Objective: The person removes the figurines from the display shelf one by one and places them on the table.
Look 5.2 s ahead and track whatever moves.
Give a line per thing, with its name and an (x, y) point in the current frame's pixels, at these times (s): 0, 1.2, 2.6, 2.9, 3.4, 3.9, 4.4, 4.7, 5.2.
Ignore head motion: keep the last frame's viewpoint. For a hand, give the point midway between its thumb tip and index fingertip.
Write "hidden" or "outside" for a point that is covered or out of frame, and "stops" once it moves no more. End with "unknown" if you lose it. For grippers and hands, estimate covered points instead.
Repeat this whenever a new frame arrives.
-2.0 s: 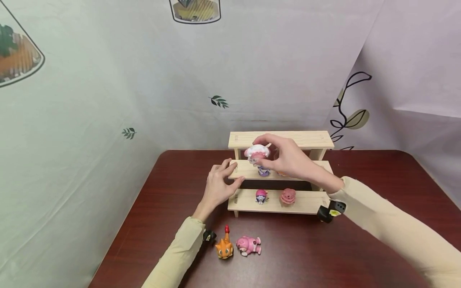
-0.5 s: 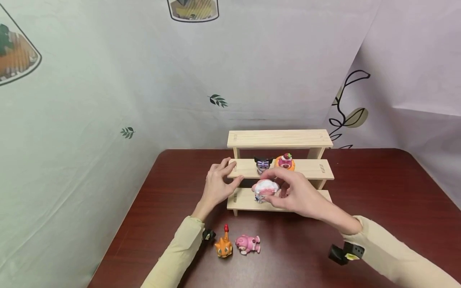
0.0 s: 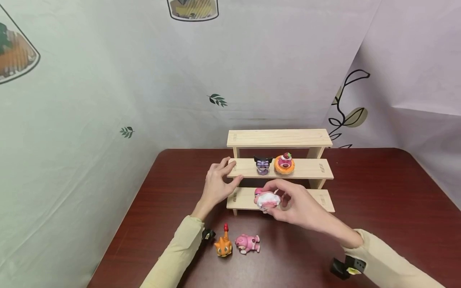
pink and white figurine: (267, 201) (271, 225) (271, 240) stops
right hand: (263, 203) (268, 229) (266, 245) (266, 246) (266, 247) (267, 247) (268, 247) (271, 241) (286, 228)

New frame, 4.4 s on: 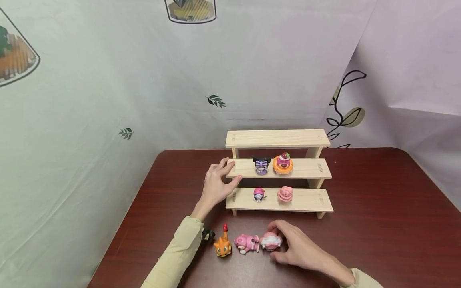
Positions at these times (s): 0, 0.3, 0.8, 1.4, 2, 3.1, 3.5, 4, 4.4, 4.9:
right hand: (267, 247) (270, 241) (285, 227) (298, 183) (295, 169) (285, 163) stops

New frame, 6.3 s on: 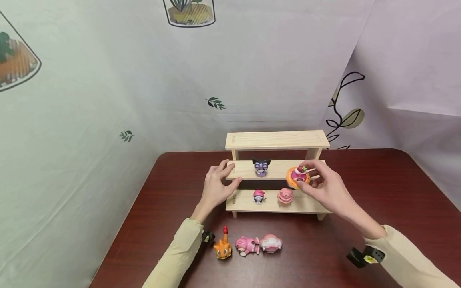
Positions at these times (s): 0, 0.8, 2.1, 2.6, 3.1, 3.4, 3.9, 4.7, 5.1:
orange tart figurine with magenta bear: (298, 178) (304, 192) (301, 229) (298, 237) (296, 240) stops
right hand: (297, 177) (305, 194) (301, 231) (297, 239) (296, 243) (297, 245) (296, 245) (302, 234) (301, 201)

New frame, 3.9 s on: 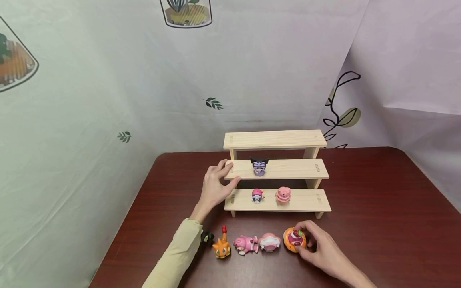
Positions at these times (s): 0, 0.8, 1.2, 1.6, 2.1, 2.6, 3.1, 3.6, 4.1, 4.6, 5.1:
right hand: (295, 243) (300, 232) (299, 200) (290, 185) (279, 173) (270, 168) (262, 166) (257, 166) (254, 167) (254, 167) (260, 166)

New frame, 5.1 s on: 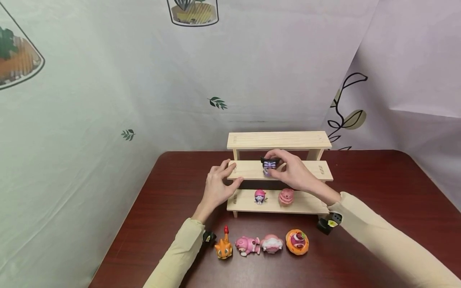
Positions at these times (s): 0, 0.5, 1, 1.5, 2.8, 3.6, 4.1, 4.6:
black and purple figurine: (269, 166) (278, 168) (287, 171) (296, 179) (322, 203) (328, 222) (328, 232) (325, 236)
right hand: (264, 167) (273, 168) (282, 172) (293, 181) (318, 206) (324, 225) (324, 234) (321, 239)

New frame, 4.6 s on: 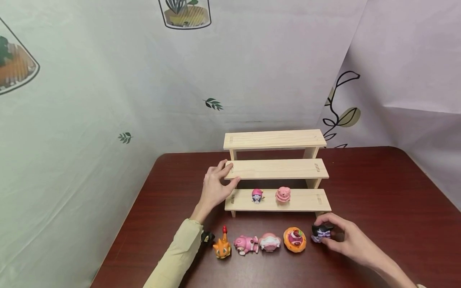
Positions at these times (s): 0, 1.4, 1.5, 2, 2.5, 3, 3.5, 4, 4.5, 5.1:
pink rose-shaped figurine: (283, 194) (283, 194) (283, 194) (283, 194) (283, 194) (283, 194) (283, 194) (283, 194) (286, 195) (299, 198)
right hand: (317, 237) (316, 242) (315, 241) (320, 228) (304, 202) (289, 195) (282, 197) (279, 196) (282, 197) (295, 201)

